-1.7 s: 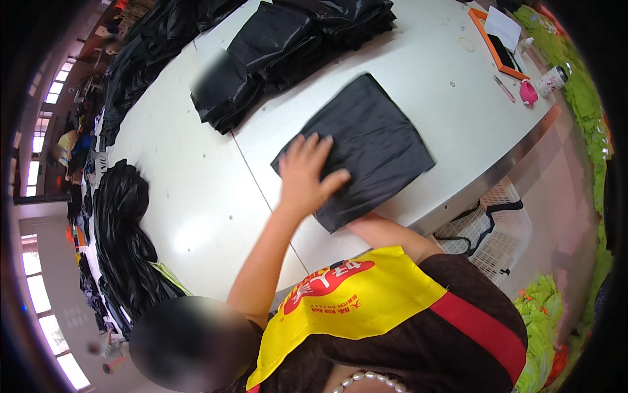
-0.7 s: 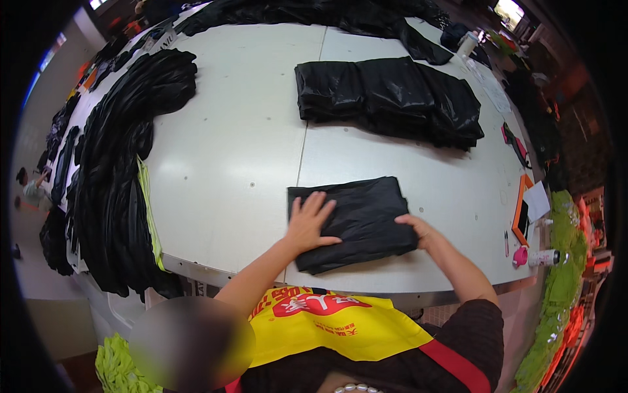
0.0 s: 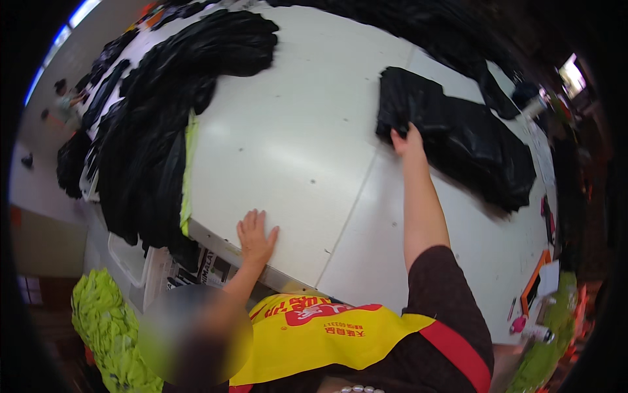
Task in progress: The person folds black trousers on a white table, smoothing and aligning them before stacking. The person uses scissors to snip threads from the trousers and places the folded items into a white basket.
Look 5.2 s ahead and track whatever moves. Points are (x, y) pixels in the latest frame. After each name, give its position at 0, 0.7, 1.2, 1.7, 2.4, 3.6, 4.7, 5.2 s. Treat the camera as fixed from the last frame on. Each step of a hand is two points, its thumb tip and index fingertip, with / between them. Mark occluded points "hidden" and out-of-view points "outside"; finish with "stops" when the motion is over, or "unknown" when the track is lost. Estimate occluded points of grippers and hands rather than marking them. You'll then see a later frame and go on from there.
black trousers: hidden (132, 109) (133, 133) (210, 194) (258, 288) (213, 320) (204, 336) (211, 368)
left hand: (277, 229)/(263, 212) (125, 127)/(112, 126) (170, 161)/(170, 161) (238, 242)/(237, 237) (228, 299)/(227, 289) (184, 315)/(184, 316) (154, 367)/(155, 359) outside
right hand: (410, 119)/(400, 123) (305, 228)/(304, 222) (304, 217)/(304, 214) (244, 202)/(242, 185) (284, 295)/(277, 291) (229, 331)/(214, 314) (248, 289)/(249, 286) (249, 352)/(243, 350)

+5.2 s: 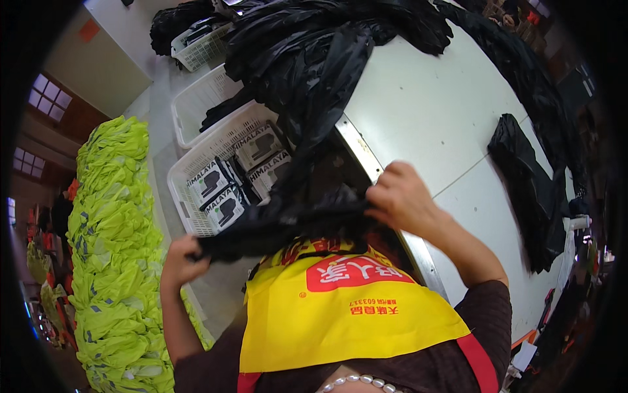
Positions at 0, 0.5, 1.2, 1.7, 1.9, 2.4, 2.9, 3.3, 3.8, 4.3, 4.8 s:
black trousers: (289, 218) (276, 310) (294, 147) (299, 114) (326, 129) (428, 135) (432, 149) (357, 139) (373, 135) (387, 179) (341, 81)
left hand: (207, 260)/(194, 256) outside (197, 127)/(200, 126) (368, 130)/(336, 87) (402, 176)/(375, 113) (339, 174)/(344, 179) (309, 143)/(330, 148) (242, 137)/(250, 142) (238, 137)/(253, 139) (236, 210)/(243, 194) (260, 86)/(264, 82)
right hand: (376, 209)/(385, 198) (425, 333)/(416, 322) (359, 83)/(366, 79) (341, 98)/(340, 85) (382, 104)/(376, 86) (520, 87)/(509, 55) (560, 117)/(555, 95) (513, 101)/(506, 87) (537, 40)/(520, 29) unknown

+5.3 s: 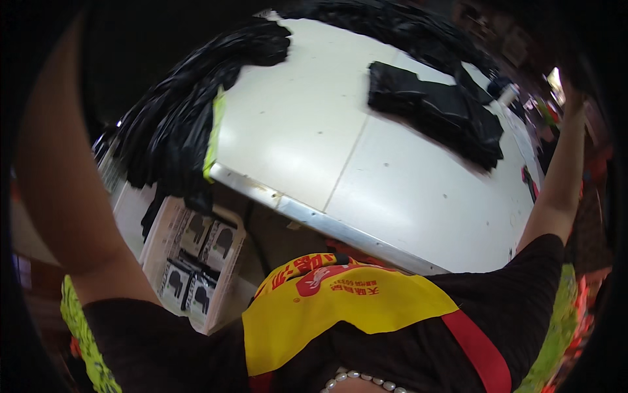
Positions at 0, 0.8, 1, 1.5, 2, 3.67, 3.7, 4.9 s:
black trousers: (157, 29) (376, 181) (371, 181) (352, 163) (345, 163) (389, 194) (387, 195) (402, 188)
left hand: outside (411, 261)/(417, 252) (339, 197)/(339, 186) (239, 123)/(237, 130) (232, 138)/(229, 137) (227, 123)/(229, 124) (226, 118)/(226, 122) (324, 122)/(321, 113)
right hand: (542, 60)/(537, 45) (438, 241)/(451, 230) (446, 244)/(457, 233) (427, 256)/(439, 232) (443, 262)/(441, 240) (458, 254)/(456, 252) (460, 252)/(459, 252) (447, 215)/(455, 227)

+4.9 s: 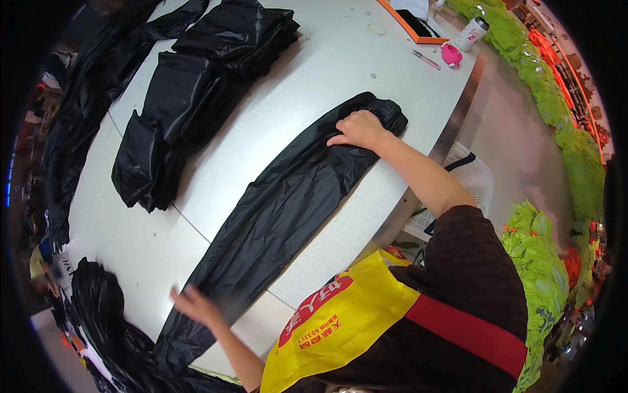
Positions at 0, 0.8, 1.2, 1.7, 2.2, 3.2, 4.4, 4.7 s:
black trousers: (280, 211) (298, 189) (283, 200) (323, 167) (316, 159) (357, 143) (335, 168) (340, 174)
pink thread snips: (427, 60) (427, 60) (422, 57) (402, 81) (395, 94) (404, 92) (429, 72) (429, 72)
left hand: (188, 287)/(176, 286) (231, 258)/(209, 252) (231, 260)/(209, 254) (335, 130)/(325, 120) (382, 135)/(379, 120) (386, 88)/(385, 91) (339, 132)/(335, 126) (345, 123)/(336, 121)
right hand: (331, 144)/(349, 132) (388, 97)/(393, 96) (420, 62)/(424, 60) (403, 81)/(403, 85) (386, 103)/(389, 108) (407, 90)/(399, 102) (376, 100)/(374, 100) (381, 98)/(380, 100)

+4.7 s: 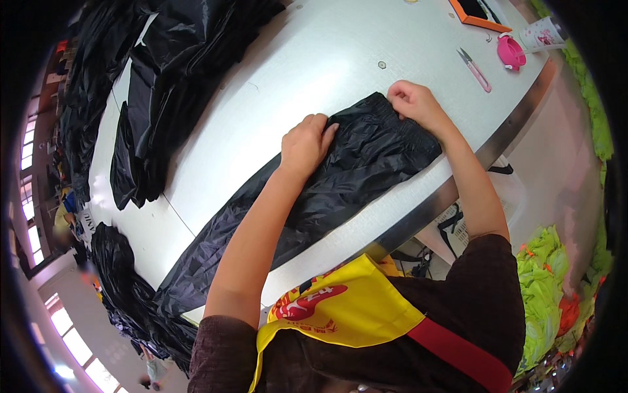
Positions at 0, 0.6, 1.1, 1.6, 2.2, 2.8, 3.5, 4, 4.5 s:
black trousers: (312, 196) (247, 240) (221, 257) (222, 255) (232, 235) (244, 232) (261, 215) (267, 224) (263, 228)
left hand: (334, 127)/(324, 123) (229, 246)/(223, 237) (193, 283)/(181, 286) (193, 300)/(197, 296) (109, 343)/(102, 332) (346, 184)/(335, 149) (218, 247)/(205, 239) (227, 247)/(212, 235) (227, 245)/(211, 235)
right hand: (391, 96)/(390, 98) (362, 134)/(384, 124) (277, 227)/(255, 209) (252, 247)/(229, 234) (244, 292)/(221, 273) (263, 295)/(247, 278) (307, 123)/(322, 105) (339, 130)/(350, 128) (339, 137)/(362, 131)

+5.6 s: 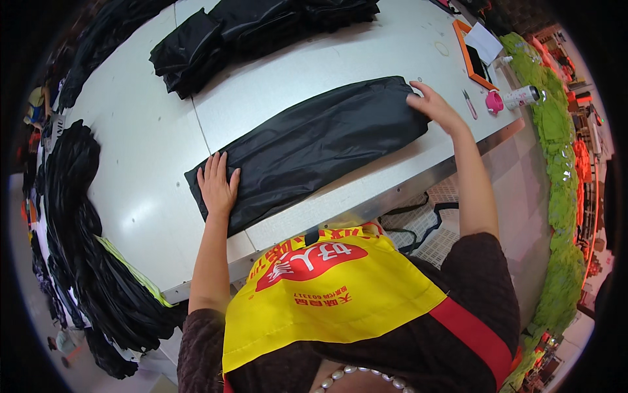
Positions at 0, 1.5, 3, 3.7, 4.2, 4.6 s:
black trousers: (312, 149) (343, 122) (259, 21) (202, 39) stops
left hand: (237, 170)/(224, 153) (350, 158)/(338, 121) (241, 222)/(209, 214) (238, 218)/(216, 213) (115, 272)/(108, 270) (84, 286)/(74, 280)
right hand: (408, 95)/(408, 84) (292, 141)/(284, 135) (354, 1)/(321, 3) (288, 52)/(289, 62) (280, 228)/(277, 226) (184, 245)/(170, 240)

